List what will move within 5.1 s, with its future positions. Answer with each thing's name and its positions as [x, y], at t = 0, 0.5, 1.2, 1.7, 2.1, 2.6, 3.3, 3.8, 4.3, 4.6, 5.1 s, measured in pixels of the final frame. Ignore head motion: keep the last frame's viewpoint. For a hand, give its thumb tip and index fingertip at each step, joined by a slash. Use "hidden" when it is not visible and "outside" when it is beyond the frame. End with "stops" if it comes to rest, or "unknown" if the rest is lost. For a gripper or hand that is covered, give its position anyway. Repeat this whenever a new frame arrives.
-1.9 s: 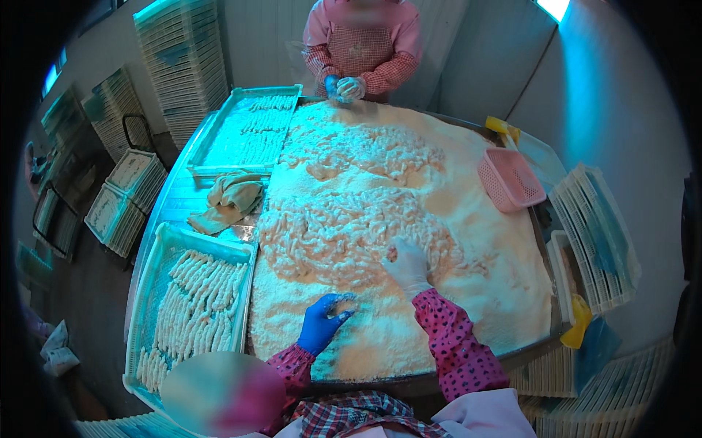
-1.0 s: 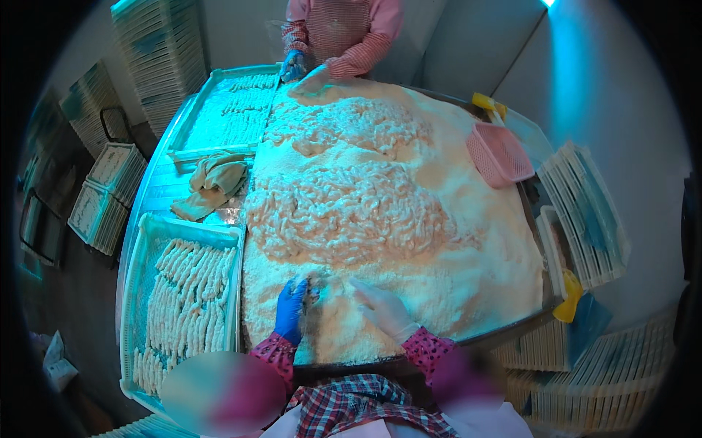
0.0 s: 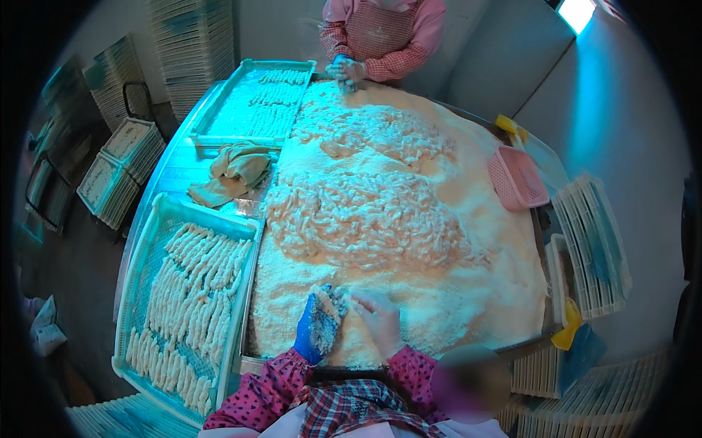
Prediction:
breaded meat strip: [328, 308] [340, 328] [141, 287] [163, 284] hidden hidden hidden hidden hidden hidden hidden
breaded meat strip: hidden hidden [387, 259] [386, 255] [363, 260] [388, 285] [381, 290] [375, 294] [329, 309] [330, 303] [302, 312]
left hand: [312, 295]/[327, 285] [323, 301]/[333, 283] [135, 288]/[139, 285] [149, 267]/[156, 258] [316, 313]/[317, 283] [349, 313]/[348, 289] [307, 301]/[295, 267] [358, 301]/[360, 287] [313, 320]/[322, 302] [331, 313]/[332, 295] [283, 287]/[304, 283]
right hand: [349, 310]/[350, 298] [330, 320]/[328, 285] [387, 262]/[388, 253] [405, 261]/[405, 255] [368, 268]/[370, 258] [393, 310]/[399, 294] [370, 320]/[367, 297] [386, 304]/[388, 289] [380, 296]/[383, 282] [371, 304]/[379, 274] [324, 251]/[327, 229]

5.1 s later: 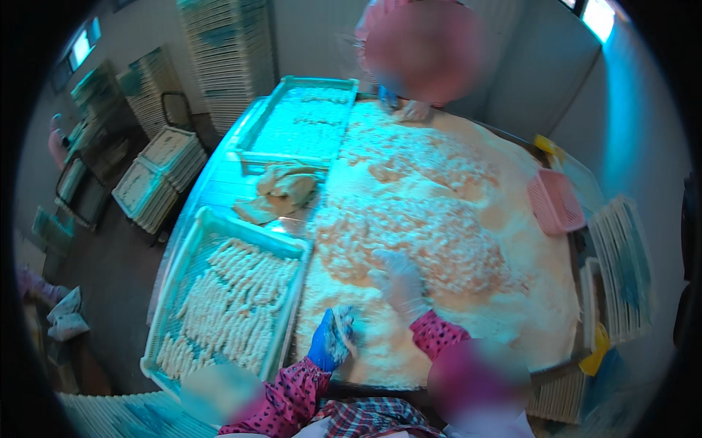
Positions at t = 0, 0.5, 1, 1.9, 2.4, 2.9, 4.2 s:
breaded meat strip: [344, 332] [208, 257] hidden hidden hidden hidden hidden
breaded meat strip: hidden [364, 253] [370, 276] [380, 314] [379, 334] [413, 332] [248, 269]
left hand: [328, 307]/[348, 304] [199, 241]/[210, 240] [251, 266]/[258, 256] [379, 318]/[379, 310] [382, 319]/[387, 319] [390, 360]/[392, 327] [220, 258]/[237, 246]
right hand: [372, 275]/[377, 254] [364, 255]/[370, 250] [405, 323]/[402, 310] [411, 330]/[412, 320] [427, 334]/[426, 323] [400, 347]/[400, 318] [384, 287]/[383, 270]

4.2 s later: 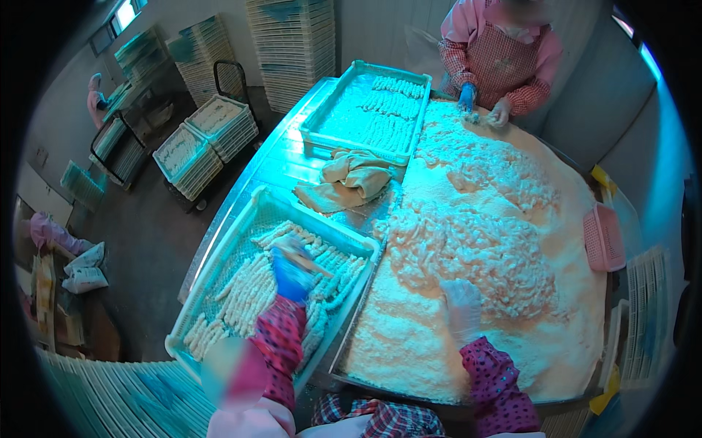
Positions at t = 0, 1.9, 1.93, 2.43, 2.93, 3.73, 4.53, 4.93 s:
breaded meat strip: [439, 285] [463, 341] [460, 339] [416, 333] [460, 327] [323, 303] [232, 270] hidden
breaded meat strip: hidden hidden hidden hidden hidden [449, 300] [496, 297] [513, 331]
left hand: [274, 246]/[294, 235] [403, 330]/[404, 310] [407, 333]/[408, 310] [415, 345]/[427, 321] [452, 334]/[454, 317] [284, 281]/[296, 271] [227, 267]/[226, 253] [361, 313]/[369, 291]
right hand: [445, 299]/[448, 282] [488, 352]/[488, 338] [481, 358]/[481, 345] [500, 334]/[506, 325] [477, 345]/[492, 327] [465, 311]/[464, 302] [481, 298]/[484, 294] [500, 339]/[505, 330]

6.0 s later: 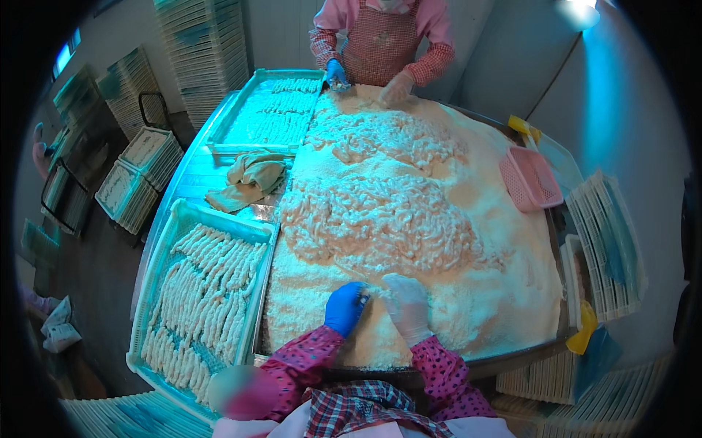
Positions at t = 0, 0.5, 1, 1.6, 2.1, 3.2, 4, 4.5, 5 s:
breaded meat strip: [373, 290] [297, 300] [164, 298] hidden hidden hidden hidden hidden hidden
breaded meat strip: hidden hidden [345, 266] [384, 270] [373, 300] [338, 305] [308, 317] [142, 288] [149, 331]
breaded meat strip: hidden hidden hidden hidden hidden hidden hidden [363, 296] [410, 277]
left hand: [368, 300]/[365, 286] [280, 281]/[298, 272] [154, 282]/[163, 277] [176, 296]/[177, 285] [316, 313]/[312, 287] [337, 317]/[345, 300] [298, 304]/[314, 299] [148, 280]/[151, 274] [142, 308]/[147, 302]
right hand: [385, 295]/[388, 280] [352, 272]/[350, 263] [349, 272]/[345, 262] [384, 283]/[389, 271] [389, 322]/[393, 309] [415, 311]/[417, 302] [365, 304]/[379, 284] [363, 303]/[367, 288] [390, 291]/[399, 284]

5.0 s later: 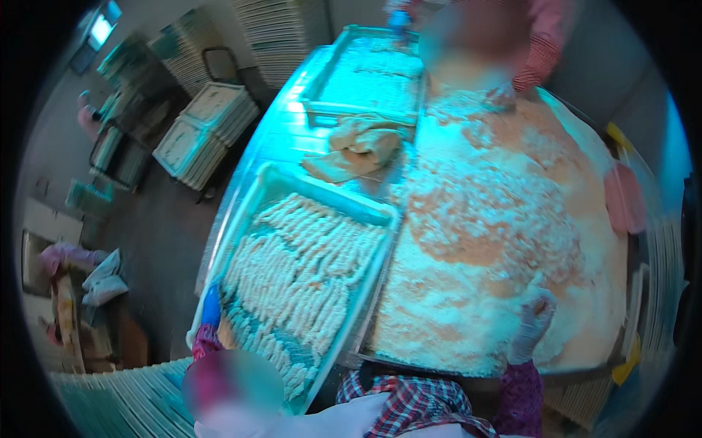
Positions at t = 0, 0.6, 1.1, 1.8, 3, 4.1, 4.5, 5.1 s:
breaded meat strip: [536, 291] [487, 304] [469, 311] [313, 249] [289, 198] hidden hidden hidden
breaded meat strip: hidden hidden hidden hidden hidden hidden [492, 301] [438, 258]
left hand: [218, 277]/[223, 270] [455, 320]/[467, 302] [470, 304]/[478, 297] [298, 238]/[313, 228] [293, 192]/[290, 184] [440, 313]/[459, 288] [484, 316]/[502, 297] [436, 272]/[450, 264]
right hand: [516, 303]/[524, 296] [511, 312]/[521, 304] [518, 309]/[524, 292] [424, 296]/[414, 282] [425, 301]/[416, 288] [525, 304]/[528, 296] [525, 314]/[532, 306] [502, 318]/[510, 306]

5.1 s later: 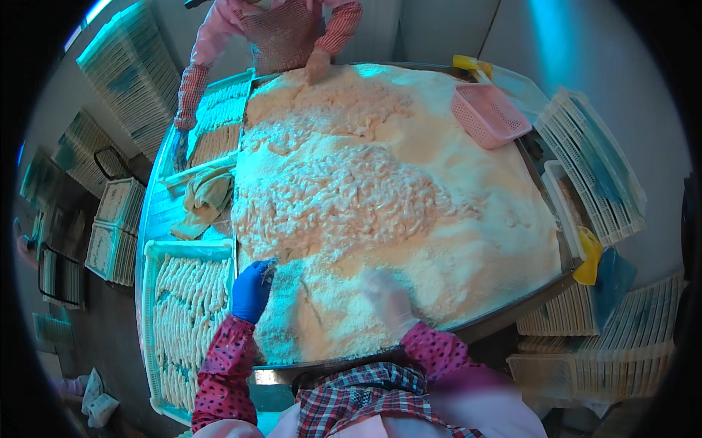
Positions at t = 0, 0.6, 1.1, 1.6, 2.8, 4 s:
breaded meat strip: [270, 268] [301, 303] [323, 309] [285, 317] [286, 309] hidden
left hand: [276, 280]/[284, 269] [289, 297]/[296, 282] [312, 302]/[318, 278] [258, 306]/[278, 294] [275, 299]/[281, 279] [337, 294]/[338, 274]
right hand: [363, 294]/[366, 279] [358, 292]/[356, 284] [309, 318]/[297, 292] [327, 323]/[315, 303] [294, 314]/[287, 299] [354, 332]/[357, 267]

